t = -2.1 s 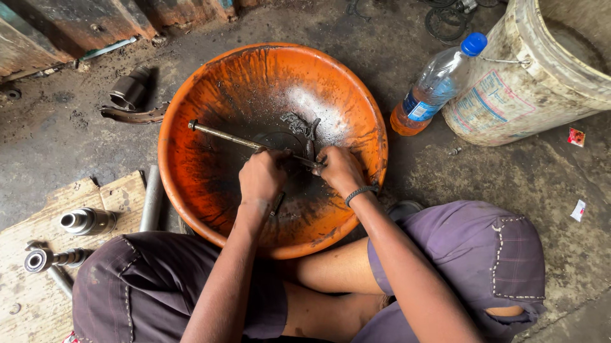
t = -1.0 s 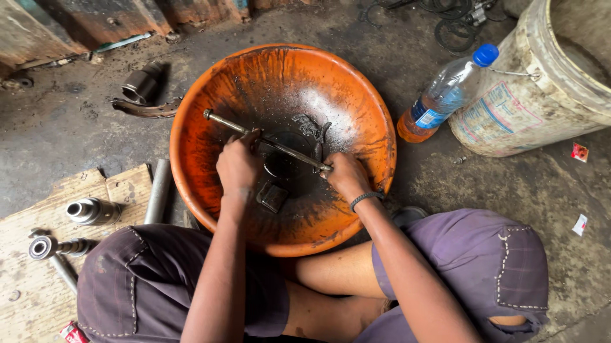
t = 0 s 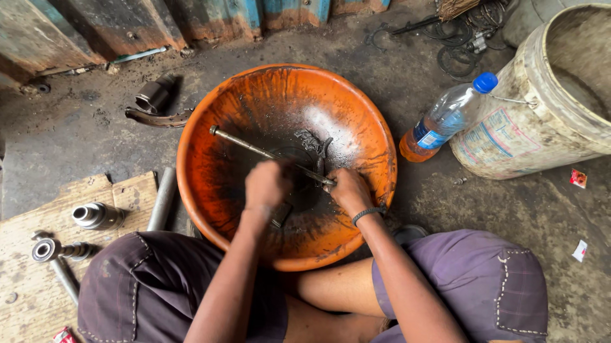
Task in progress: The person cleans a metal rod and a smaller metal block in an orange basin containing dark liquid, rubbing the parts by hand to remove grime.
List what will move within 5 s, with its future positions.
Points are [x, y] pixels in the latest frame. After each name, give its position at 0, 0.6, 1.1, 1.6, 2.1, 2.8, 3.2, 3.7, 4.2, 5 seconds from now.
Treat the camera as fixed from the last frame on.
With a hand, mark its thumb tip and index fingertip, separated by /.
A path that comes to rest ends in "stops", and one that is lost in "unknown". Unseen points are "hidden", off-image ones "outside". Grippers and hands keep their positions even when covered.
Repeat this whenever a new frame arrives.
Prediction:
long metal rod with bolt head: [272, 156] [274, 155] [272, 157] [274, 156] [274, 153] [273, 155] [275, 154] [274, 154] [268, 156] [285, 155]
left hand: [284, 178]/[293, 159] [288, 177]/[294, 160] [304, 186]/[314, 173] [294, 167]/[294, 160] [261, 149]/[258, 133] [288, 170]/[293, 154] [259, 148]/[257, 153] [265, 163]/[265, 151] [295, 188]/[299, 178] [267, 154]/[269, 143]
right hand: [328, 187]/[329, 179] [328, 185]/[332, 177] [326, 184]/[327, 176] [325, 189]/[329, 179] [322, 185]/[328, 177] [323, 186]/[328, 175] [323, 186]/[327, 178] [329, 185]/[331, 175] [324, 183]/[331, 175] [340, 180]/[340, 174]

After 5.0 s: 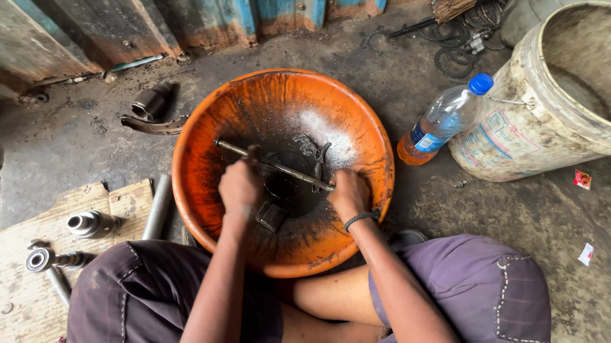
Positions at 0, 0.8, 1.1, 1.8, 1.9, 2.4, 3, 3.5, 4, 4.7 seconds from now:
long metal rod with bolt head: [277, 166] [271, 166] [268, 170] [272, 165] [270, 165] [276, 167] [273, 165] [277, 167] [277, 170] [293, 169]
left hand: [258, 166]/[260, 155] [283, 192]/[284, 187] [297, 195]/[308, 182] [289, 181]/[299, 166] [282, 179]/[289, 161] [293, 186]/[292, 186] [323, 188]/[323, 190] [254, 159]/[254, 160] [317, 184]/[320, 185] [250, 173]/[250, 163]
right hand: [334, 190]/[333, 183] [330, 194]/[336, 186] [326, 196]/[335, 187] [326, 191]/[337, 183] [323, 190]/[334, 185] [330, 189]/[339, 184] [336, 178]/[338, 181] [328, 189]/[338, 183] [333, 188]/[340, 181] [353, 168]/[347, 161]

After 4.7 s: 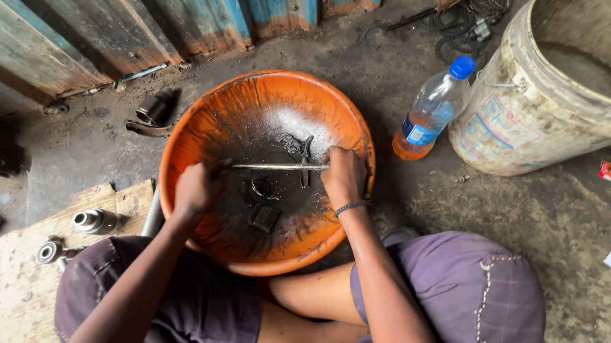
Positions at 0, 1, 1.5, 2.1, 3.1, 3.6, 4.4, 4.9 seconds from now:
long metal rod with bolt head: [270, 167] [267, 160] [279, 170] [293, 176] [296, 163] [292, 163] [290, 165] [285, 164]
left hand: [227, 172]/[229, 162] [239, 177]/[242, 173] [236, 185]/[232, 179] [298, 180]/[300, 157] [284, 172]/[293, 163] [294, 171]/[297, 163] [297, 167]/[305, 152] [295, 168]/[295, 159]
right hand: [331, 165]/[326, 158] [309, 138]/[298, 121] [340, 137]/[343, 117] [357, 139]/[352, 125] [350, 148]/[348, 127] [356, 142]/[351, 131] [354, 143]/[348, 133] [349, 146]/[343, 138]

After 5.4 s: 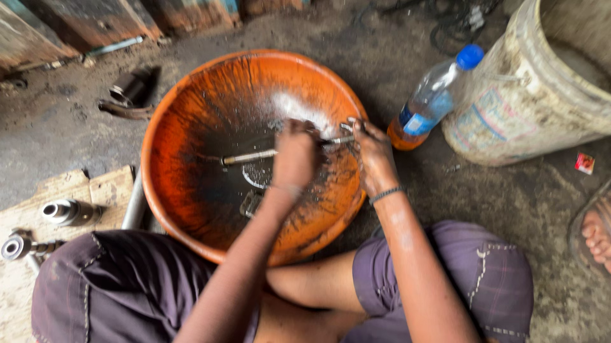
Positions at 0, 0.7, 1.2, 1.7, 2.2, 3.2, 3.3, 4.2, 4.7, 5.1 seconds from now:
long metal rod with bolt head: [288, 150] [283, 149] [266, 144] [272, 147] [275, 146] [271, 147] [272, 148] [277, 144] [274, 144] [266, 145]
left hand: [315, 152]/[320, 147] [334, 148]/[339, 140] [246, 150]/[248, 138] [293, 153]/[299, 137] [311, 143]/[317, 135] [313, 151]/[314, 144] [301, 153]/[300, 147] [243, 156]/[246, 145] [280, 154]/[289, 141] [302, 150]/[309, 137]
right hand: [355, 126]/[347, 120] [352, 136]/[346, 124] [331, 139]/[322, 127] [339, 135]/[334, 117] [341, 134]/[336, 114] [341, 134]/[337, 124] [339, 136]/[335, 124] [336, 127]/[333, 126] [334, 129]/[333, 130] [332, 131]/[332, 130]

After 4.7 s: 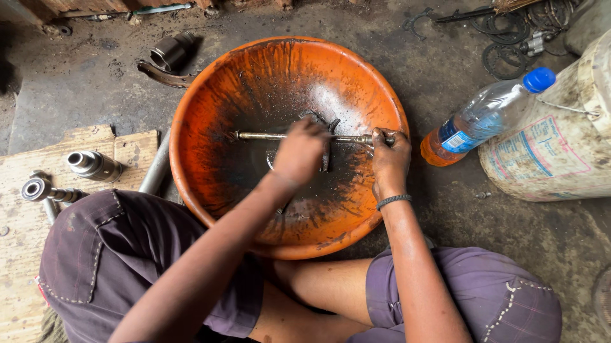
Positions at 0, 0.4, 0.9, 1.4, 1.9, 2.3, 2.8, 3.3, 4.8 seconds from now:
left hand: [315, 148]/[326, 137] [338, 149]/[349, 137] [248, 135]/[250, 134] [273, 145]/[278, 140] [248, 147]/[250, 141] [250, 165]/[251, 164] [254, 173]/[255, 174] [252, 166]/[247, 163] [260, 158]/[253, 123]

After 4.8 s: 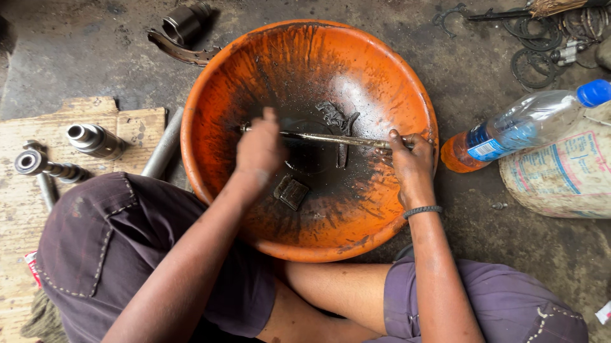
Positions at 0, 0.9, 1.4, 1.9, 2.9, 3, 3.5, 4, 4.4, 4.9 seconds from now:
long metal rod with bolt head: [326, 137] [321, 134] [322, 132] [323, 133] [325, 133] [325, 134] [322, 131] [320, 131] [315, 131] [315, 129]
left hand: [275, 150]/[272, 112] [260, 124]/[254, 102] [261, 131]/[253, 103] [262, 129]/[260, 100] [286, 137]/[293, 112] [268, 125]/[269, 104] [293, 138]/[299, 113] [311, 138]/[322, 119] [299, 143]/[312, 126] [268, 121]/[262, 111]
right hand: [392, 132]/[391, 143] [398, 135]/[395, 134] [396, 133]/[390, 136] [393, 133]/[387, 138] [390, 134]/[384, 146] [388, 134]/[382, 148] [388, 134]/[380, 146] [386, 131]/[381, 156] [382, 133]/[380, 157] [376, 134]/[375, 159]

